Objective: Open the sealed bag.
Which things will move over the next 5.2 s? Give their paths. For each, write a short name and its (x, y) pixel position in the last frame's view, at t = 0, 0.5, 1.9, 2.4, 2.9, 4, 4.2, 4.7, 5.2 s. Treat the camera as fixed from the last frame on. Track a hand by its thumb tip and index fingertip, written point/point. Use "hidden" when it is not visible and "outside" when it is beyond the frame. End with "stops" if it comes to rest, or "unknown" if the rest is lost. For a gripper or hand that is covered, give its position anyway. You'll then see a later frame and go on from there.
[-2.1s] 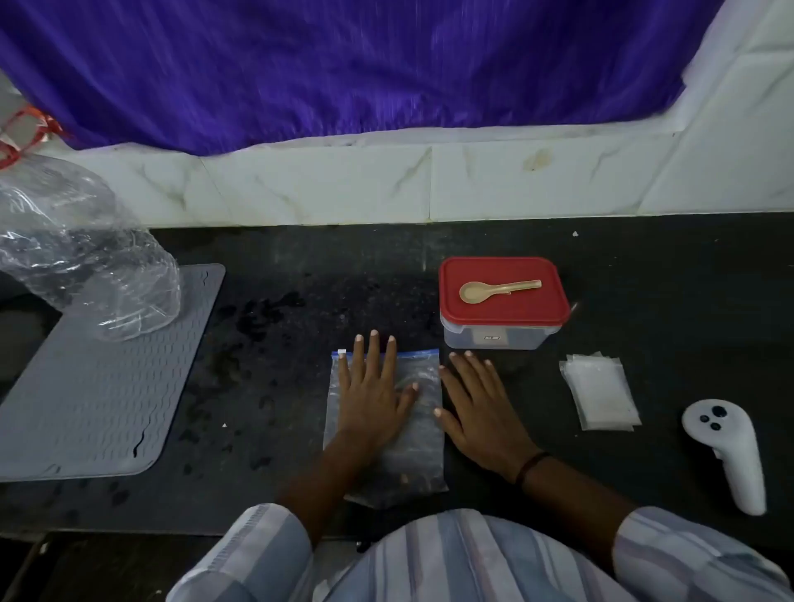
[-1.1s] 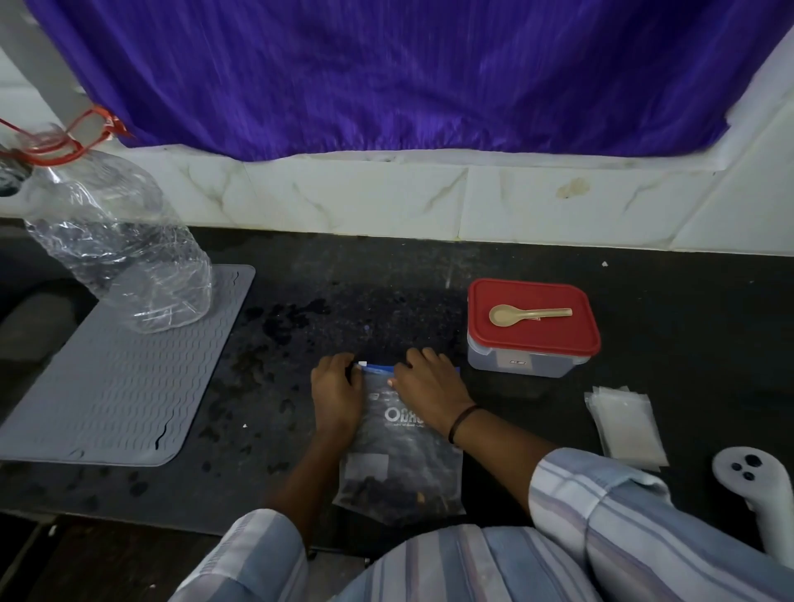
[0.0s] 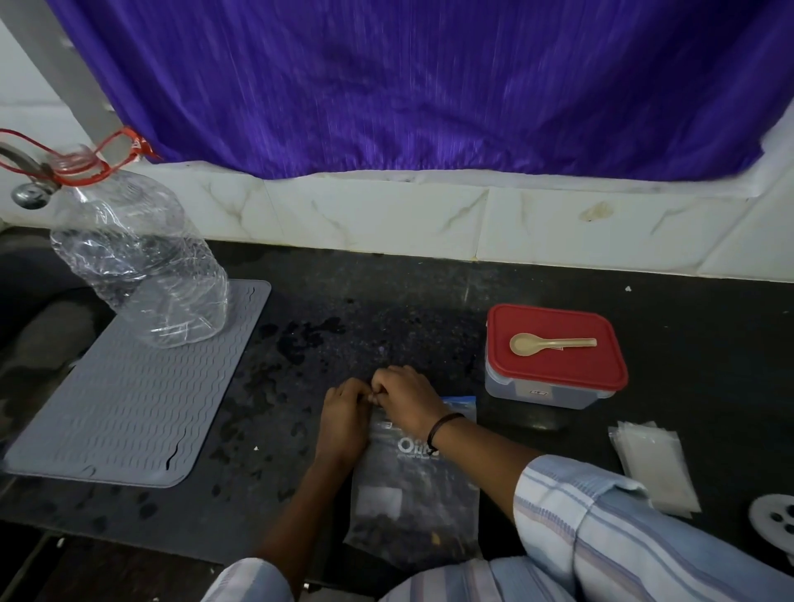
clear zip bag with blue seal: (413, 482) (414, 484) (410, 495) (408, 507) (410, 498) (407, 467) (402, 452) (423, 452) (422, 461)
left hand: (363, 400)/(371, 402) (362, 396)/(366, 377) (344, 400)/(353, 396) (423, 420)/(419, 426) (417, 399)/(427, 419) (379, 380)/(388, 416) (370, 378)/(394, 413) (392, 386)/(411, 394) (388, 390)/(422, 411)
right hand: (374, 393)/(379, 396) (372, 390)/(375, 394) (459, 414)/(463, 427) (454, 407)/(445, 396) (417, 404)/(423, 409) (425, 407)/(425, 406) (419, 416)/(417, 417) (440, 403)/(427, 397) (444, 400)/(428, 398)

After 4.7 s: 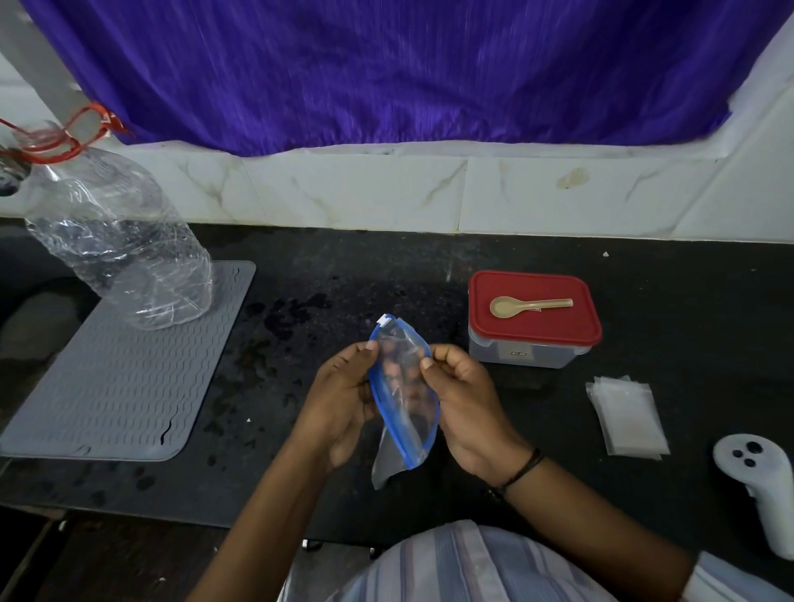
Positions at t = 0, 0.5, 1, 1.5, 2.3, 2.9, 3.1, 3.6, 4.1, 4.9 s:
clear zip bag with blue seal: (403, 397) (403, 407) (412, 408) (407, 404) (409, 424) (412, 434) (416, 434) (404, 440) (416, 441) (415, 439)
left hand: (375, 346)/(395, 355) (372, 351)/(406, 369) (385, 367)/(407, 370) (368, 357)/(398, 362) (388, 387)/(416, 393) (409, 423)/(386, 404) (380, 399)/(376, 415) (392, 408)/(405, 417) (392, 412)/(388, 410) (390, 436)/(396, 388)
right hand: (423, 361)/(410, 356) (426, 360)/(412, 359) (437, 369)/(432, 355) (433, 364)/(441, 349) (428, 385)/(429, 394) (429, 410)/(418, 398) (436, 408)/(437, 411) (418, 384)/(418, 412) (438, 400)/(435, 395) (421, 456)/(429, 412)

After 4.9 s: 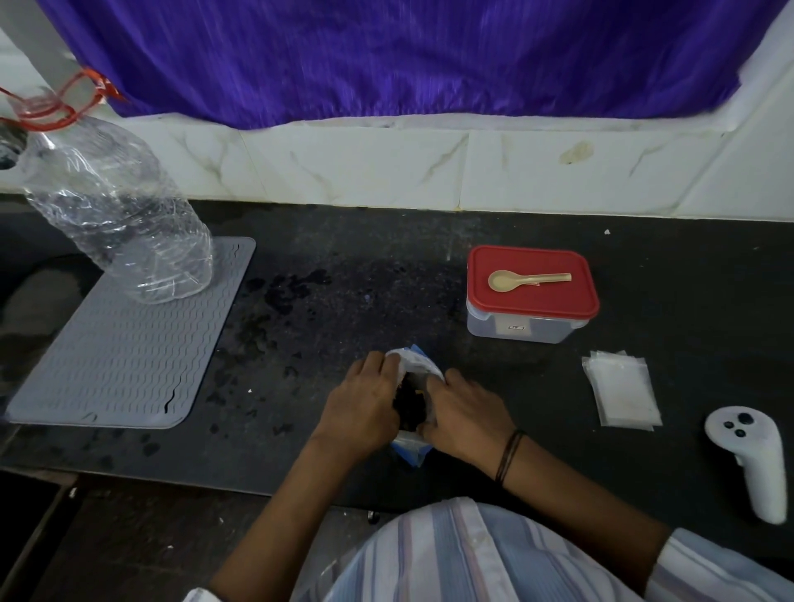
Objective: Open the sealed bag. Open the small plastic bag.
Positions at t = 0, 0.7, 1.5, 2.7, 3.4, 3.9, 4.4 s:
clear zip bag with blue seal: (412, 406) (415, 406) (448, 400) stops
small clear plastic bag: hidden hidden hidden (631, 383) (540, 364) (497, 379) (476, 396)
left hand: (388, 405)/(394, 359) (406, 406)/(409, 365) (435, 352)/(441, 350) (617, 354)/(619, 342) (539, 349)/(548, 365) (481, 362)/(477, 365) (473, 365)/(481, 366)
right hand: (417, 424)/(426, 383) (418, 419)/(416, 368) (488, 358)/(490, 357) (660, 374)/(646, 373) (542, 366)/(549, 365) (515, 372)/(516, 375) (485, 394)/(471, 377)

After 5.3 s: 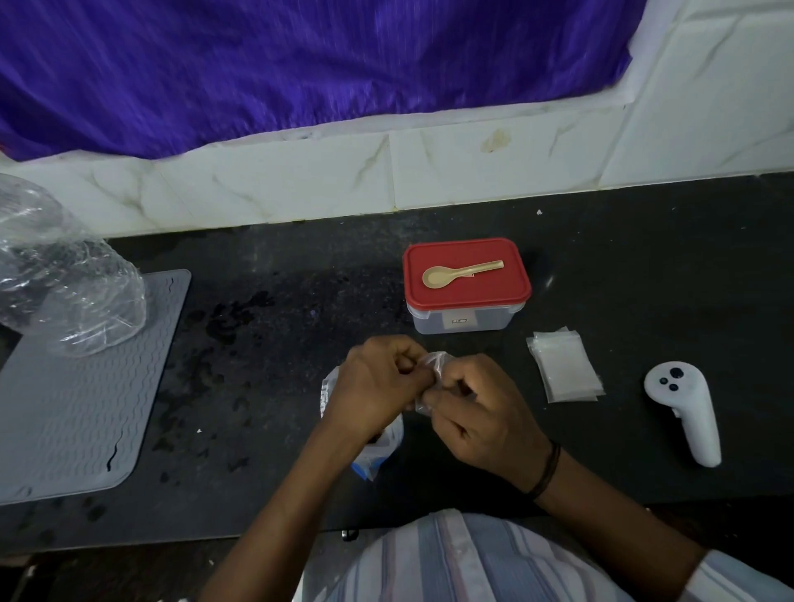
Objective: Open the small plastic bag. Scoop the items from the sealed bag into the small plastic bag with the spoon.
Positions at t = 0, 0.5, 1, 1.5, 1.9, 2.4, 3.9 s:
small clear plastic bag: (431, 377) (416, 392) (435, 391) (420, 381) (425, 372) (369, 402) (307, 425)
small beige spoon: (458, 273) (458, 273) (458, 273) (458, 273) (458, 273) (456, 274) (373, 411)
left hand: (431, 368)/(431, 369) (406, 378)/(420, 359) (429, 389)/(441, 376) (444, 385)/(435, 358) (445, 374)/(427, 360) (405, 403)/(374, 380) (338, 434)/(336, 431)
right hand: (433, 392)/(429, 394) (426, 403)/(439, 418) (419, 394)/(442, 393) (414, 391)/(420, 378) (429, 353)/(416, 353) (484, 266)/(485, 265) (372, 404)/(380, 410)

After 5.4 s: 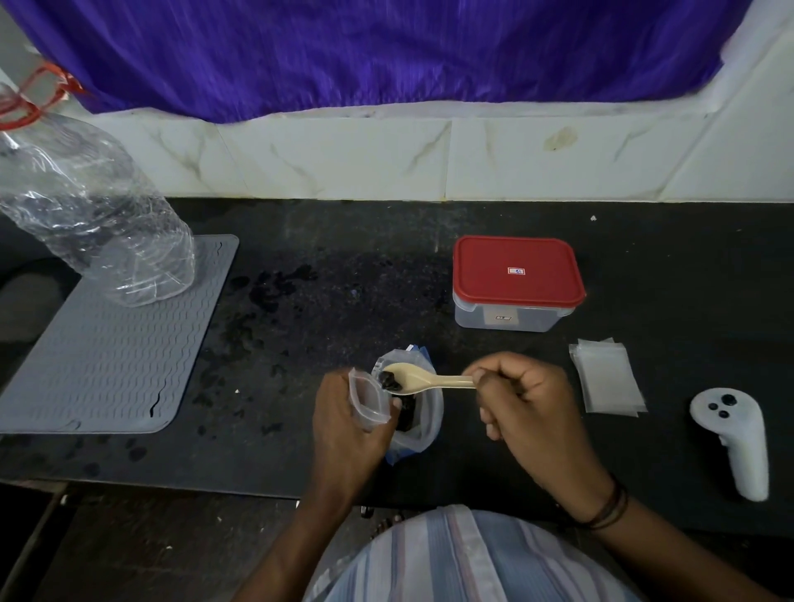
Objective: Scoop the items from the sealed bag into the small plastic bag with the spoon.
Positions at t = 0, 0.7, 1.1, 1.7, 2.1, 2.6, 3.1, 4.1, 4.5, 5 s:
small clear plastic bag: (368, 398) (355, 392) (363, 394) (359, 395) (358, 394) (353, 395) (366, 390) (348, 388) stops
small beige spoon: (434, 380) (439, 390) (434, 388) (427, 384) (429, 388) (438, 387) (425, 373) (410, 393) (415, 388) (424, 388)
left hand: (395, 405)/(375, 392) (385, 398)/(363, 389) (394, 408)/(373, 394) (391, 401)/(370, 389) (390, 400)/(368, 385) (394, 396)/(365, 386) (398, 396)/(364, 378) (377, 399)/(363, 389) stops
right hand: (478, 373)/(461, 382) (455, 391)/(465, 405) (427, 402)/(425, 397) (440, 376)/(443, 388) (443, 382)/(442, 396) (470, 385)/(454, 390) (467, 363)/(451, 372) (413, 391)/(423, 397) (424, 381)/(426, 392) (453, 386)/(439, 394)

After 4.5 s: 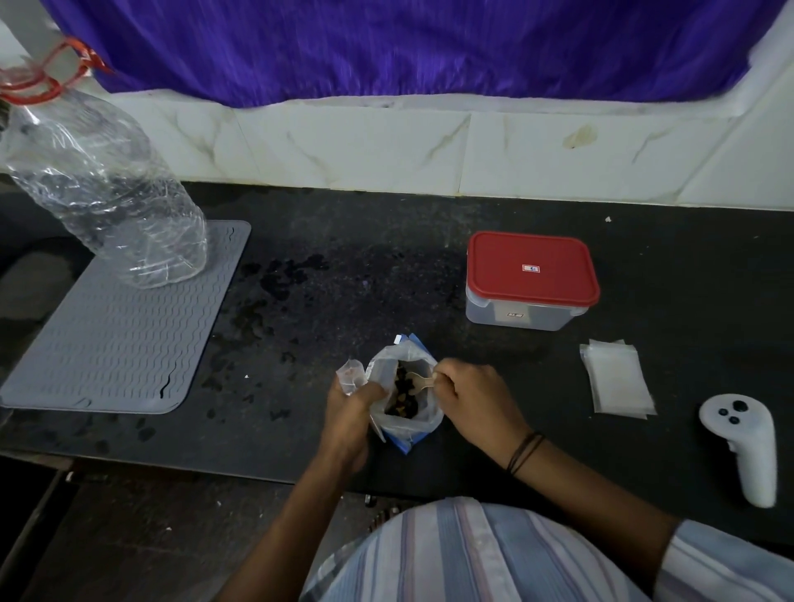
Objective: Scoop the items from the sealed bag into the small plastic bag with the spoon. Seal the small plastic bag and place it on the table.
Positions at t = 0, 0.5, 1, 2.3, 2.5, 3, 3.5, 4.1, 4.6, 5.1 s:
small clear plastic bag: (352, 377) (357, 379) (367, 377) (368, 375) (406, 370) (480, 375) (532, 386) (535, 380) stops
small beige spoon: (426, 381) (434, 382) (439, 365) hidden hidden hidden (401, 389) stops
left hand: (389, 395)/(375, 375) (389, 389)/(372, 374) (396, 378)/(367, 368) (410, 379)/(361, 358) (433, 381)/(406, 364) (485, 383)/(469, 352) (517, 348)/(520, 361) (520, 348)/(507, 348) (518, 349)/(507, 347) (534, 340)/(523, 348)
right hand: (436, 374)/(437, 385) (465, 381)/(450, 387) (482, 357)/(465, 366) (421, 396)/(417, 378) (410, 397)/(416, 362) (504, 345)/(492, 357) (544, 347)/(544, 359) (557, 362)/(560, 355) (563, 355)/(564, 358) (598, 368)/(604, 372)

